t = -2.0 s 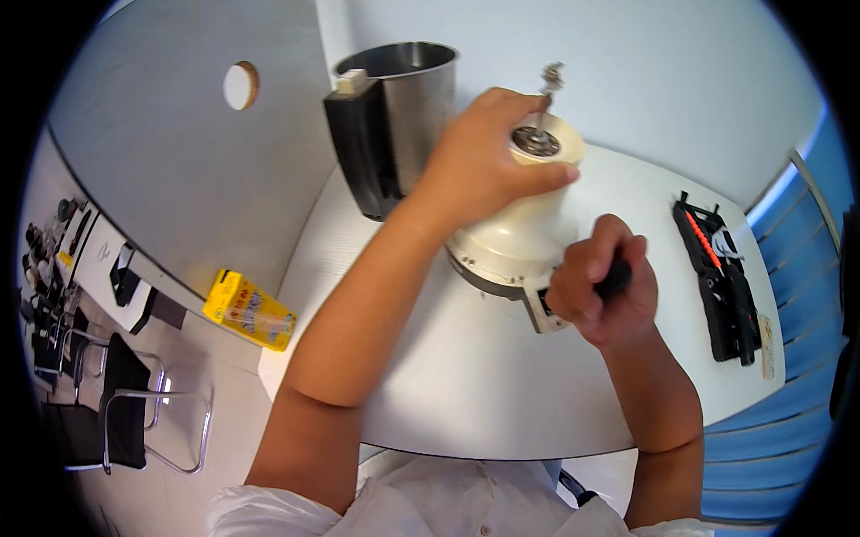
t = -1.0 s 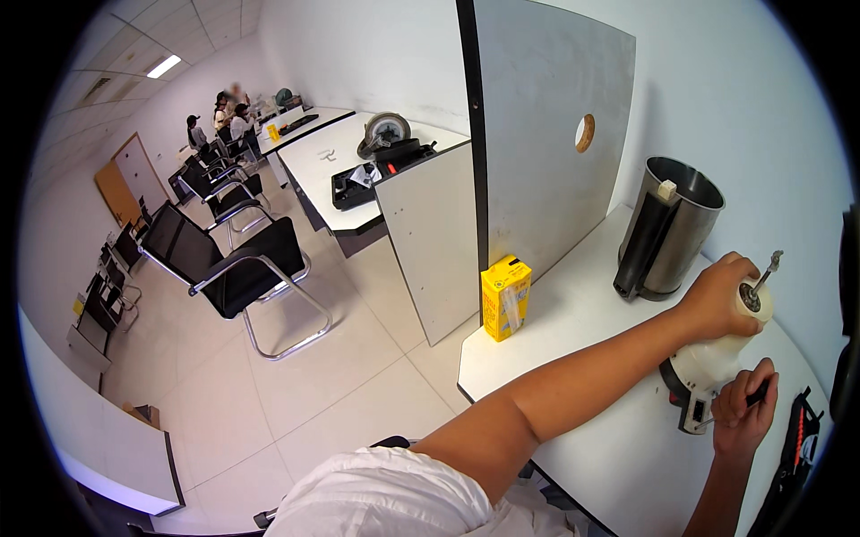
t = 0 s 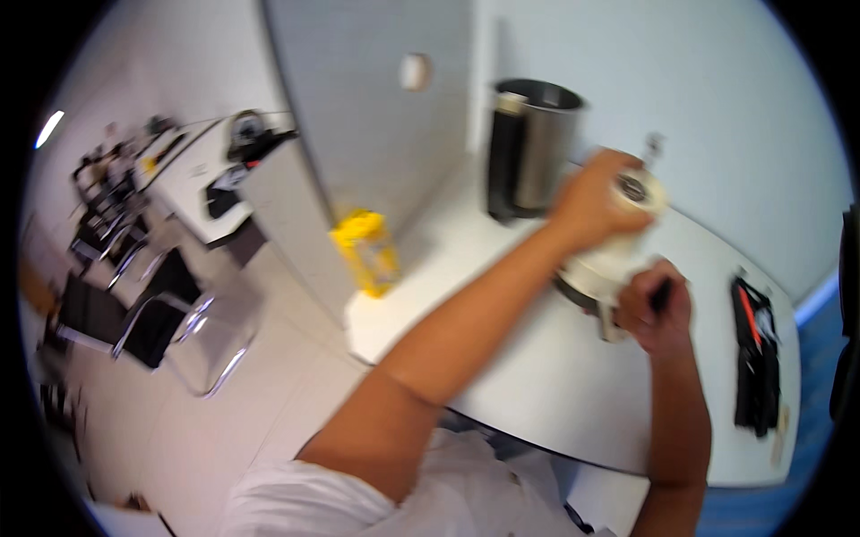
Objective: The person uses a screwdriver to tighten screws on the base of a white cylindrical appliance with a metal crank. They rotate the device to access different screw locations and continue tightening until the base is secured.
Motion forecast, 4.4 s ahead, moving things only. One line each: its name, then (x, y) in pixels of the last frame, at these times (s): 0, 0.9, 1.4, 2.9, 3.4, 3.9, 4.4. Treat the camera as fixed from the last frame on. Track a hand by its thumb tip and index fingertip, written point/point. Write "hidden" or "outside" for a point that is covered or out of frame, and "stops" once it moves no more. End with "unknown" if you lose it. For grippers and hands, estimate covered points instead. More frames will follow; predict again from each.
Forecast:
cream cylindrical blender motor head with blade shaft: (611, 255) (610, 246) (612, 245) (615, 254) (605, 250) (605, 241) (617, 237)
left hand: (648, 225)/(631, 167) (648, 216)/(633, 165) (649, 214)/(635, 157) (654, 229)/(645, 166) (646, 221)/(632, 163) (637, 209)/(624, 157) (644, 209)/(636, 156)
right hand: (692, 283)/(643, 291) (699, 262)/(663, 285) (702, 287)/(668, 285) (705, 275)/(659, 306) (698, 277)/(655, 285) (703, 280)/(667, 279) (696, 271)/(642, 286)

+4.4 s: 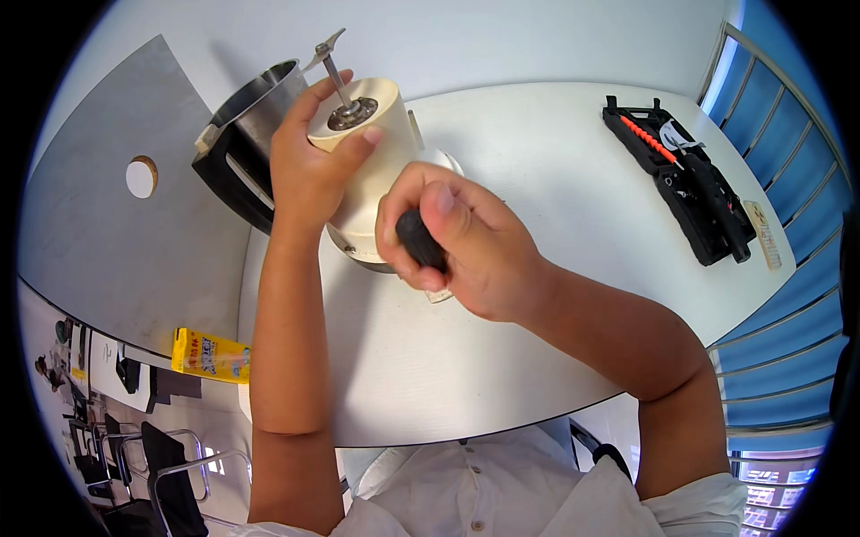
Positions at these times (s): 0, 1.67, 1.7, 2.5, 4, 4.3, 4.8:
black-handled screwdriver: (423, 244) (447, 229) (449, 228) (440, 224) (437, 229) stops
right hand: (442, 167)/(391, 240) (477, 161)/(417, 207) (482, 162)/(420, 202) (459, 174)/(415, 199) (469, 177)/(414, 201) (466, 169)/(401, 232) (481, 195)/(415, 216)

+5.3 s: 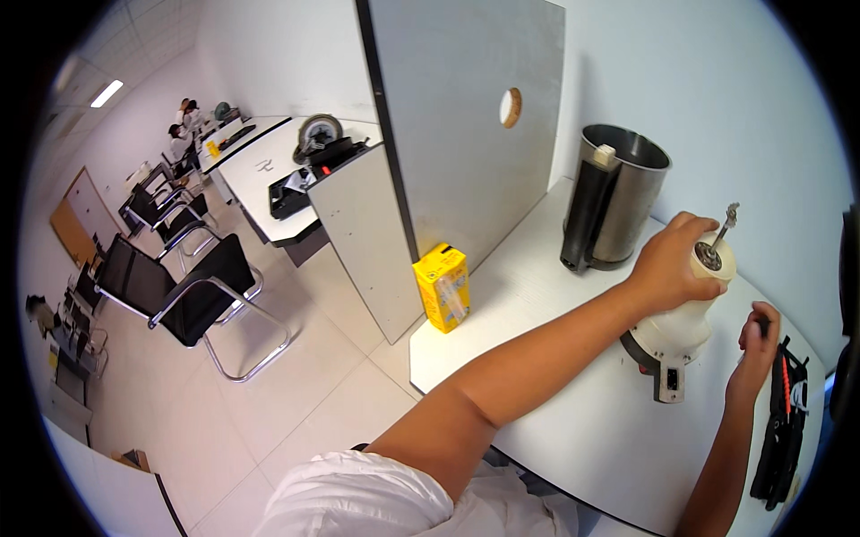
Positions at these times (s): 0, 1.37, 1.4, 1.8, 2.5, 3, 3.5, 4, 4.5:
cream cylindrical blender motor head with blade shaft: (680, 315) (682, 320) (681, 321) (678, 313) (680, 319) (667, 315) (675, 288) (676, 290) (682, 296)
left hand: (716, 292)/(709, 225) (713, 303)/(700, 214) (713, 304)/(701, 216) (707, 286)/(682, 206) (710, 302)/(690, 217) (683, 304)/(654, 211) (683, 286)/(637, 213) (686, 289)/(634, 216) (687, 299)/(645, 215)
right hand: (756, 320)/(752, 308) (691, 349)/(698, 329) (692, 348)/(700, 325) (700, 349)/(718, 307) (706, 338)/(725, 302) unknown

